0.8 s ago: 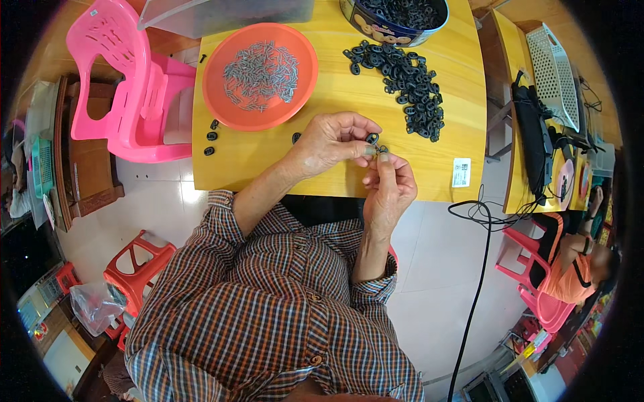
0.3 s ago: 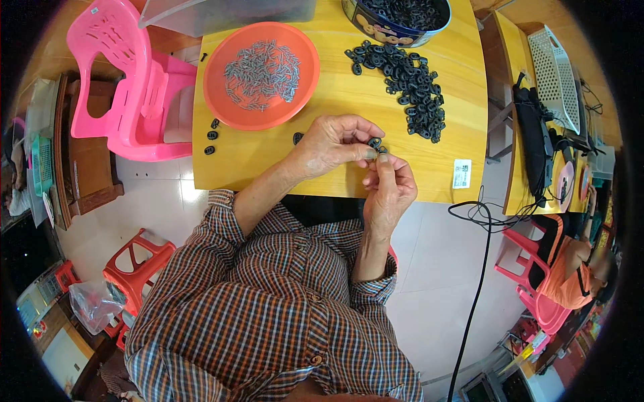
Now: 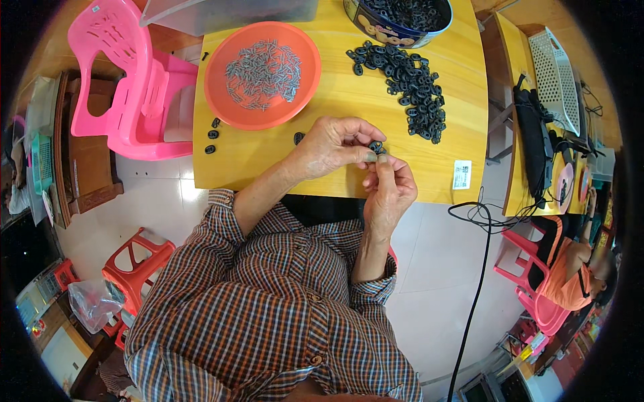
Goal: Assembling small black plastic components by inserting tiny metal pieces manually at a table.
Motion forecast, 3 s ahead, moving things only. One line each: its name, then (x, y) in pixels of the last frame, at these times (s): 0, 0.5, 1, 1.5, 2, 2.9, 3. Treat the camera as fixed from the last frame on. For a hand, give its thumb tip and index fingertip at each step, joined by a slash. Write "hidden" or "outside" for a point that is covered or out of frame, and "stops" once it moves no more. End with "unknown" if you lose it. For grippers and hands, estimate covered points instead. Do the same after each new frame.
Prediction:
black oval plastic shell: (374, 146) (371, 149) (367, 152) stops
small black plastic insert: (381, 151) (375, 153) (370, 155) stops
left hand: (372, 155)/(379, 139) (366, 157)/(377, 143) (359, 157)/(371, 145) (356, 159)/(368, 146) (358, 163)/(367, 150) stops
right hand: (386, 156)/(381, 159) (383, 158)/(378, 160) (377, 160)/(374, 162) stops

